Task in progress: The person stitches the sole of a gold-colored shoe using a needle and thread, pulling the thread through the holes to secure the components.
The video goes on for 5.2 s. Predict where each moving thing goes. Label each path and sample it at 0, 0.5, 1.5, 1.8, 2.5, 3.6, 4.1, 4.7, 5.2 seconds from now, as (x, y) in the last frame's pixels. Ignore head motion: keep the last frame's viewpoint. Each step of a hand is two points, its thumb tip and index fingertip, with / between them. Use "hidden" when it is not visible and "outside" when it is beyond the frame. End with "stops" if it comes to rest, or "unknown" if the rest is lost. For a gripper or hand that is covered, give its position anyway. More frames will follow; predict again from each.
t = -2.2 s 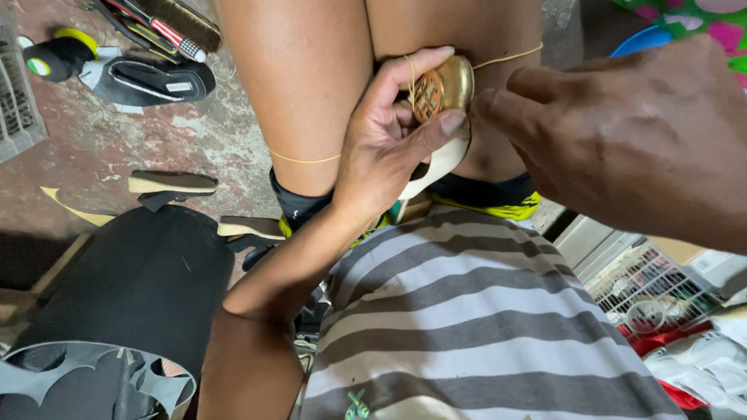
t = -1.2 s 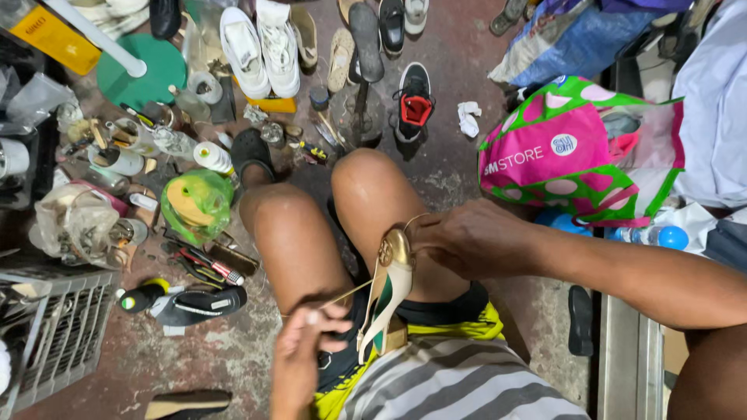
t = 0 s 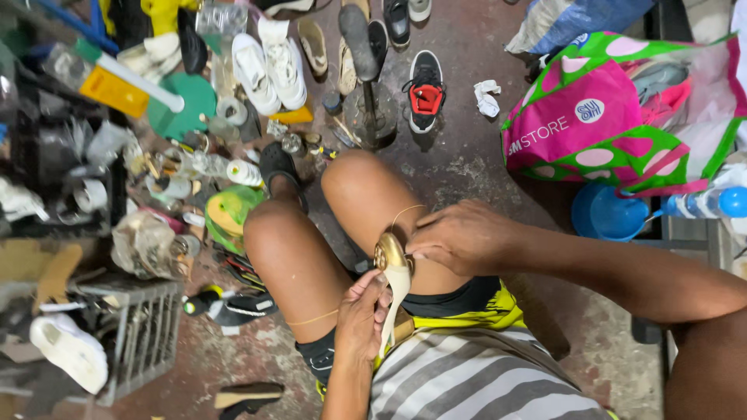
gold and cream slingback shoe: (394, 278) (384, 287) (388, 290) (390, 286) (400, 273) (378, 268) (381, 267) (373, 282) (377, 272)
stitching awl with wooden handle: hidden hidden hidden hidden hidden (421, 245) (438, 251) (467, 249) (455, 254)
yellow thread: (403, 211) (394, 216) (321, 313) (349, 283) (408, 221) (386, 224) (403, 221) (404, 259) (403, 263)
left hand: (380, 277)/(388, 274) (374, 277)/(377, 272) (381, 277)/(383, 277) (388, 286)/(387, 272) (391, 278)/(395, 271) (383, 267)/(360, 243) (397, 254)/(392, 245) (385, 256)/(382, 249) (393, 272)/(384, 245)
right hand: (421, 257)/(412, 252) (423, 261)/(419, 259) (426, 260)/(420, 257) (422, 279)/(410, 271) (411, 262)/(425, 242) (432, 253)/(431, 241) (438, 246)/(432, 257) (473, 245)/(475, 254) (473, 262)/(461, 259)

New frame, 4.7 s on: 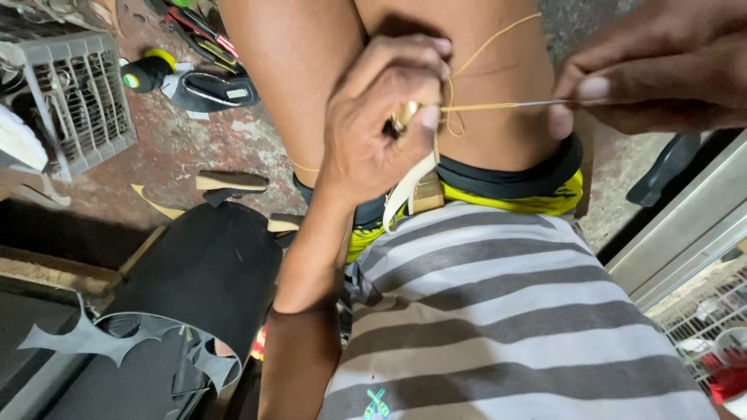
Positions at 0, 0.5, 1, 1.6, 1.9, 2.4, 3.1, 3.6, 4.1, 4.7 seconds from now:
gold and cream slingback shoe: (418, 152) (440, 145) (447, 185) (431, 163) (421, 205) (440, 208) (412, 114) (413, 119) (410, 118) (398, 120)
stitching awl with wooden handle: (566, 103) (546, 109) (514, 93) (491, 134) (493, 116) (499, 80) (498, 114) (473, 91) (456, 94) (445, 98)
yellow thread: (467, 107) (469, 118) (504, 76) (471, 99) (476, 159) (454, 134) (442, 116) (447, 81) (362, 132) (424, 94)
left hand: (452, 105)/(449, 90) (470, 147)/(474, 91) (478, 121)/(465, 105) (407, 116)/(400, 92) (418, 156)/(417, 103) (448, 154)/(426, 45) (443, 146)/(396, 13) (384, 135)/(375, 150) (301, 151)/(289, 146) (359, 135)/(350, 171)
right hand: (584, 100)/(574, 114) (578, 132)/(549, 118) (557, 124)/(524, 93) (460, 156)/(466, 139) (517, 151)/(505, 149) (454, 116)/(467, 100) (500, 102)/(483, 65) (414, 138)/(428, 51) (406, 130)/(417, 38) (402, 147)/(419, 73)

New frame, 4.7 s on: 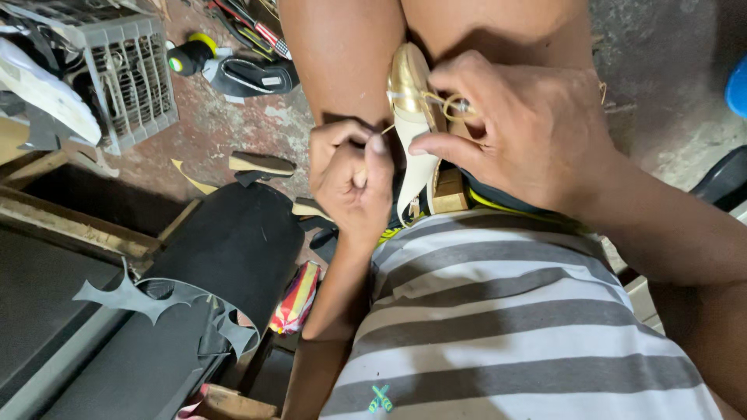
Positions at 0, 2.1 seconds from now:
left hand: (380, 138)/(369, 172) (395, 110)/(415, 56)

